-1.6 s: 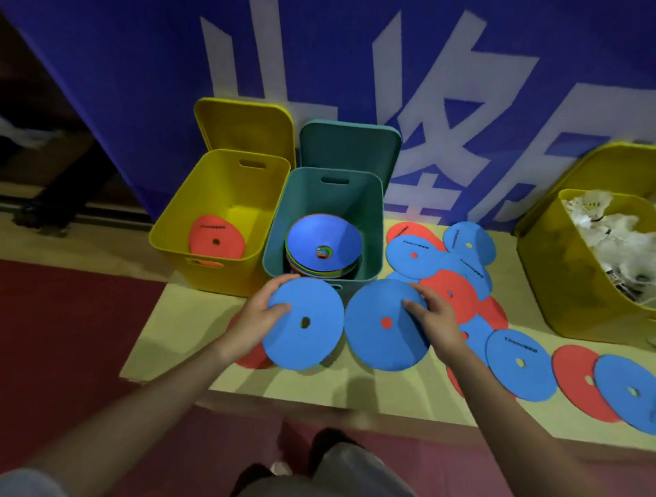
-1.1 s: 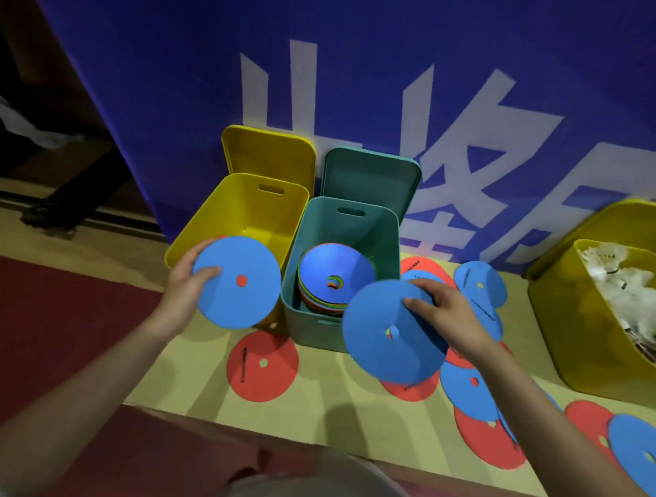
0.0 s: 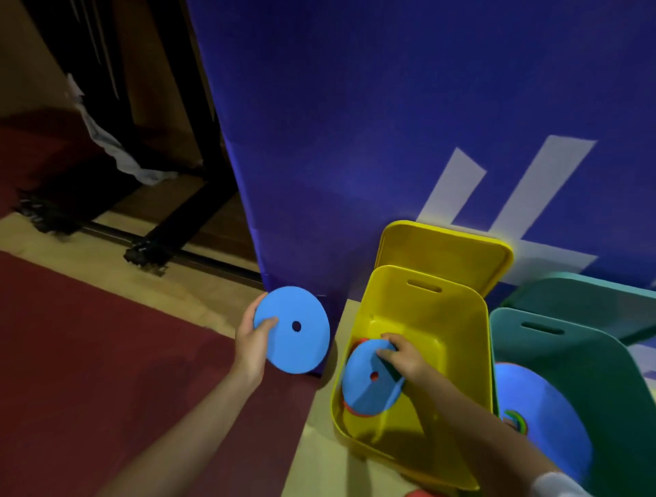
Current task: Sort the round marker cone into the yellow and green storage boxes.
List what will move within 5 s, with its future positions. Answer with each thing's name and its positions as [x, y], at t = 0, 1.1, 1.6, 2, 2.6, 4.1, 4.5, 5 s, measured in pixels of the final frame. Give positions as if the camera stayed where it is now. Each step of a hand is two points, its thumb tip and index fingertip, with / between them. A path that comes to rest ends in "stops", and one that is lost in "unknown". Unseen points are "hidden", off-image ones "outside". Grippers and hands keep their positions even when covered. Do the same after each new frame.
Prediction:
blue flat marker disc: [294, 328] [404, 288] [409, 349] [404, 367] [429, 388] stops
blue flat marker disc: [373, 377] [417, 379] [417, 379] hidden hidden hidden hidden hidden
red flat marker disc: [418, 494] [418, 494] [418, 494] [418, 494] [418, 494] outside outside outside
left hand: [275, 318]/[269, 295] [381, 273]/[378, 253] [396, 329]/[399, 313] [390, 349]/[378, 330] [456, 489]/[482, 494] outside outside [647, 426]/[643, 390]
right hand: [377, 354]/[377, 346] [481, 344]/[488, 317] [495, 365]/[497, 350] [496, 366]/[498, 352] [548, 480]/[528, 457] outside outside outside

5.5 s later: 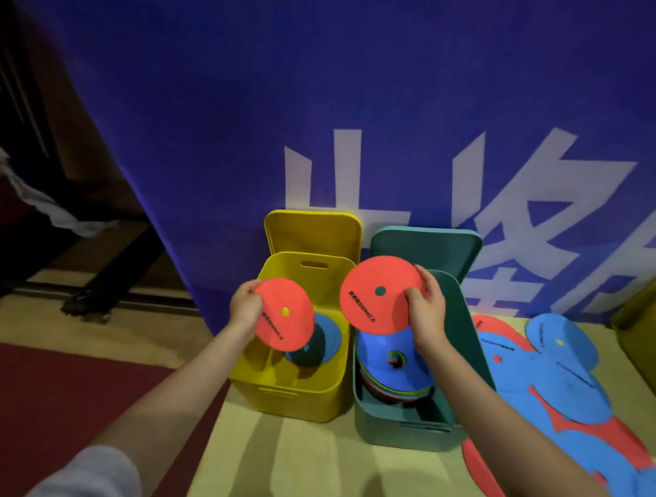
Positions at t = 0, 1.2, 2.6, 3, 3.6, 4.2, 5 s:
red flat marker disc: [381, 294] [319, 287] [305, 343] stops
blue flat marker disc: [528, 412] [528, 412] [528, 412] [528, 412] [528, 412] [532, 427] [533, 322]
blue flat marker disc: [597, 466] [597, 466] [597, 466] [597, 466] [597, 466] [596, 478] [590, 351]
left hand: [260, 298]/[267, 283] [275, 262]/[276, 251] [439, 302]/[449, 283] [563, 373]/[570, 357] [519, 398]/[485, 372] [506, 414]/[485, 374] [480, 304]/[474, 276]
right hand: [410, 292]/[412, 268] [344, 280]/[348, 260] [513, 344]/[517, 324] [601, 421]/[592, 407] [584, 465]/[588, 432] [585, 461]/[590, 423] [619, 347]/[613, 335]

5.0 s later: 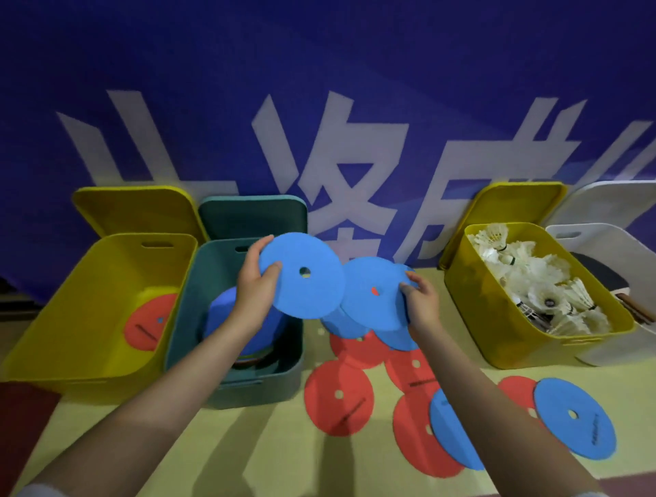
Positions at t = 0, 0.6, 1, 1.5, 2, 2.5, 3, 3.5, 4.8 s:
blue flat marker disc: [304, 275] [100, 298] [138, 304] [113, 320] [113, 320] hidden hidden hidden hidden
blue flat marker disc: [375, 292] [182, 306] [169, 286] [157, 276] [127, 301] [129, 317] [141, 329] stops
red flat marker disc: [422, 433] [422, 433] [422, 433] [422, 433] [422, 433] [422, 433] [422, 433] [422, 433] [410, 380]
blue flat marker disc: [454, 428] [454, 428] [454, 428] [454, 428] [454, 428] [454, 428] [454, 428] [454, 428] [435, 400]
left hand: [275, 264]/[271, 239] [76, 294]/[71, 274] [113, 306]/[117, 293] [132, 278]/[128, 266] [76, 283]/[77, 263] [73, 284]/[72, 262] [202, 273]/[214, 258] [368, 362]/[376, 351] [391, 366]/[398, 339]
right hand: [402, 285]/[402, 276] [229, 292]/[230, 282] [215, 272]/[215, 264] [196, 256]/[197, 249] [154, 286]/[157, 279] [144, 296]/[165, 281] [267, 270]/[265, 258] [432, 371]/[434, 362] [452, 381]/[446, 374]

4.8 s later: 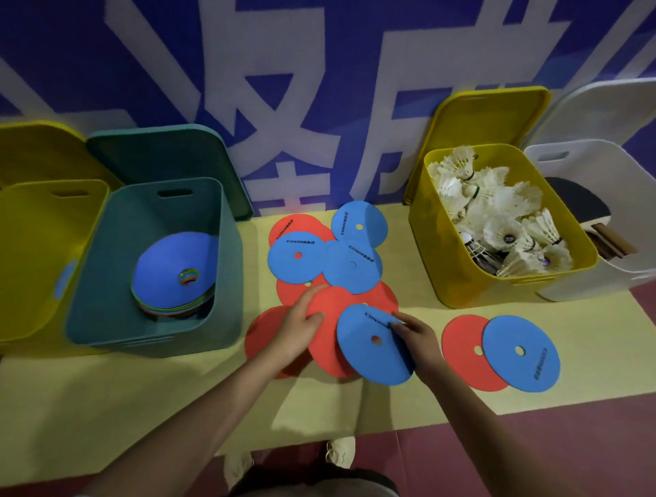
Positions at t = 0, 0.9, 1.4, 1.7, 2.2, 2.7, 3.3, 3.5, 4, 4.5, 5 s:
red flat marker disc: [330, 330] outside outside [49, 265] [44, 290] hidden hidden hidden hidden hidden hidden
blue flat marker disc: [375, 342] [81, 256] [53, 232] [52, 225] [29, 251] [59, 275] [70, 277] stops
blue flat marker disc: [298, 256] [298, 256] [298, 256] [298, 256] [298, 256] [298, 256] [298, 256] [298, 256] [298, 256] [298, 255] [316, 265]
blue flat marker disc: [352, 265] [352, 265] [352, 265] [352, 265] [352, 265] [352, 265] [352, 265] [352, 265] [352, 265] [347, 269] [345, 283]
left hand: [320, 314]/[328, 285] outside outside [39, 266]/[50, 248] outside outside [93, 231]/[107, 214] [190, 241]/[206, 229] [285, 253]/[286, 244] [284, 252]/[272, 242] [301, 256]/[292, 240]
right hand: [392, 324]/[387, 317] [122, 233]/[123, 223] [87, 207]/[93, 195] [84, 198]/[81, 187] [56, 225]/[55, 214] [58, 247]/[83, 237] [151, 236]/[139, 226] [259, 255]/[254, 244] [371, 271]/[375, 267] [368, 266]/[377, 259] [356, 261]/[352, 256]

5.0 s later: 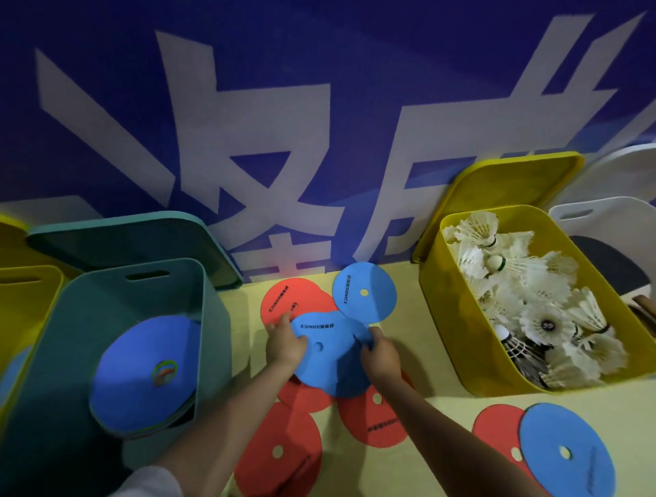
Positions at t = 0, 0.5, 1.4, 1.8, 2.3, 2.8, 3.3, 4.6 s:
blue flat marker disc: [320, 347] [272, 330] outside outside outside outside hidden hidden
blue flat marker disc: [354, 364] [334, 331] [0, 350] [26, 328] [30, 331] outside [68, 363] [10, 387]
left hand: [302, 338]/[290, 315] [245, 310]/[248, 278] outside outside [6, 356]/[7, 349] outside outside [202, 368]/[219, 349]
right hand: [367, 344]/[362, 336] [347, 322]/[346, 293] outside [12, 319]/[27, 286] [21, 320]/[32, 287] outside [72, 360]/[85, 344] [312, 382]/[312, 363]

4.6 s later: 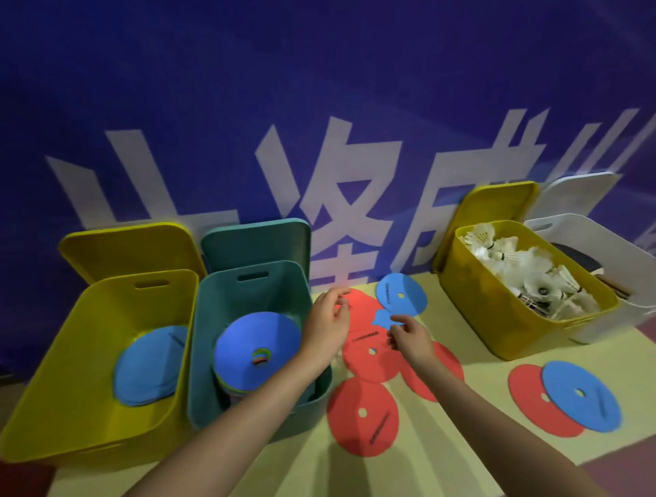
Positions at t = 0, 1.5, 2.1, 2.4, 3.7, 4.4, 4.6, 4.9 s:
red flat marker disc: [372, 353] [381, 350] [400, 353] [371, 310] [142, 342] [81, 362] [81, 362] hidden
red flat marker disc: [435, 371] [427, 384] [447, 372] [408, 322] [208, 320] [168, 317] [146, 344] [156, 357]
left hand: [344, 301]/[351, 291] [376, 358]/[349, 337] [375, 349]/[371, 336] [340, 293]/[343, 278] [134, 338]/[139, 324] [91, 318]/[92, 302] [71, 338]/[72, 313] [68, 339]/[67, 313]
right hand: [395, 332]/[391, 322] [441, 364]/[443, 353] [464, 352]/[460, 336] [438, 309]/[436, 295] [227, 301]/[230, 285] [176, 294]/[179, 276] [150, 317]/[153, 300] [165, 336]/[171, 320]

